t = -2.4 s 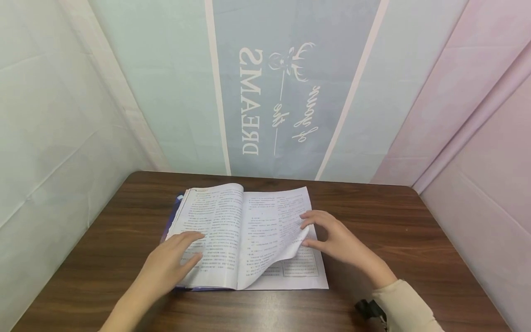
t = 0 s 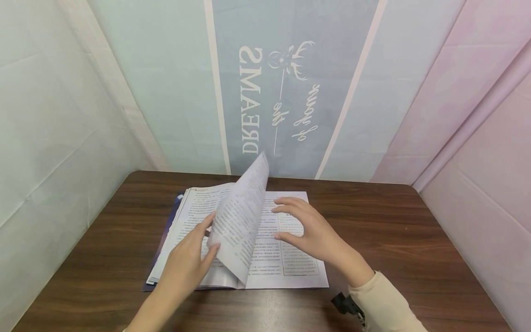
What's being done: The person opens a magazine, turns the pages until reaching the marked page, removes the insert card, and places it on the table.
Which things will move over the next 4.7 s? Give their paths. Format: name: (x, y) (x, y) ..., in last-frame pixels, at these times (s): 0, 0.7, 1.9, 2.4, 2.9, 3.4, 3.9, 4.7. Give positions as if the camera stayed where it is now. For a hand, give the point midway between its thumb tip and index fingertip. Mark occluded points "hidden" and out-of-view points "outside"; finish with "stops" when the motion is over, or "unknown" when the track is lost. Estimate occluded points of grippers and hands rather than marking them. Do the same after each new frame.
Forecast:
left hand: (218, 232) (192, 237) (178, 260) (177, 264) (177, 264) (178, 265) (183, 261) (230, 252)
right hand: (278, 227) (297, 242) (319, 261) (321, 267) (321, 268) (318, 263) (316, 253) (298, 237)

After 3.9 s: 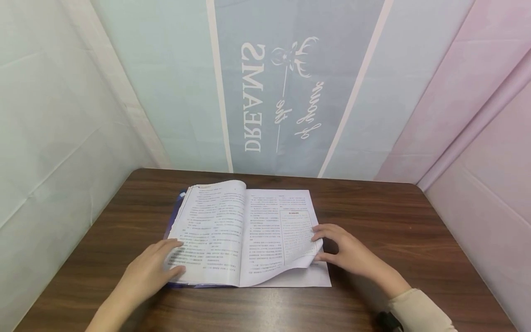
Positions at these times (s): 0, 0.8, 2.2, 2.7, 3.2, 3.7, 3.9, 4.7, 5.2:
left hand: (185, 260) (232, 252) (256, 237) (226, 228) (201, 231) (185, 241) (183, 247) (175, 264) (175, 264)
right hand: (319, 253) (301, 238) (276, 226) (290, 231) (306, 245) (317, 255) (318, 258) (325, 269) (324, 269)

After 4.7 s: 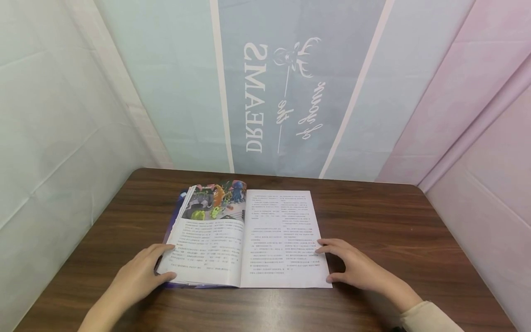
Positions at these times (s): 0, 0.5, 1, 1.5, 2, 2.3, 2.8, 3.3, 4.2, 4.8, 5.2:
left hand: (175, 265) (175, 265) (176, 265) (195, 257) (236, 253) (256, 251) (271, 246) (263, 246) (198, 229) (178, 244) (177, 259)
right hand: (327, 270) (326, 270) (323, 262) (319, 251) (308, 240) (297, 234) (284, 233) (279, 235) (305, 238) (320, 250) (327, 260)

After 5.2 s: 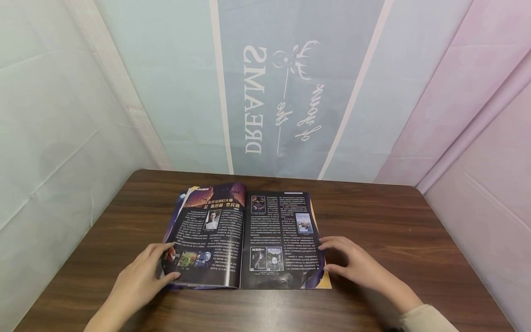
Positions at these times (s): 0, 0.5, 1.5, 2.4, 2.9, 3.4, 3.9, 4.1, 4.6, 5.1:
left hand: (177, 263) (177, 268) (187, 261) (258, 248) (280, 248) (275, 243) (258, 238) (243, 235) (208, 239) (186, 250)
right hand: (327, 262) (328, 272) (323, 262) (305, 239) (293, 235) (290, 234) (294, 235) (299, 238) (309, 252) (320, 262)

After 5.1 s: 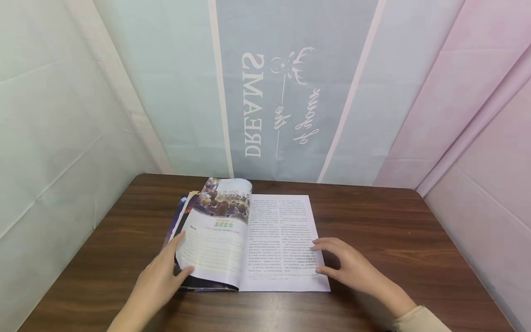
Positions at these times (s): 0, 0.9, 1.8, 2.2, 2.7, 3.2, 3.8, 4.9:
left hand: (188, 253) (180, 271) (209, 261) (243, 263) (271, 254) (262, 242) (228, 235) (183, 255)
right hand: (320, 264) (323, 274) (316, 255) (307, 246) (289, 237) (283, 229) (296, 235) (322, 263)

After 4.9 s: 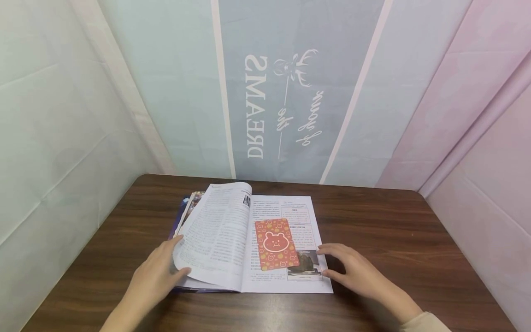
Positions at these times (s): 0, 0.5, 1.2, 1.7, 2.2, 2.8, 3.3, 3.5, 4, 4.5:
red card with bear design: (276, 243) (276, 243) (276, 243) (276, 243) (276, 244) (277, 243) (281, 243) (291, 244) (329, 242) (346, 251)
left hand: (186, 257) (185, 267) (184, 268) stops
right hand: (325, 265) (327, 274) (319, 255) (296, 229) (279, 225) (275, 225) (284, 222) (293, 221) (329, 217) (346, 226)

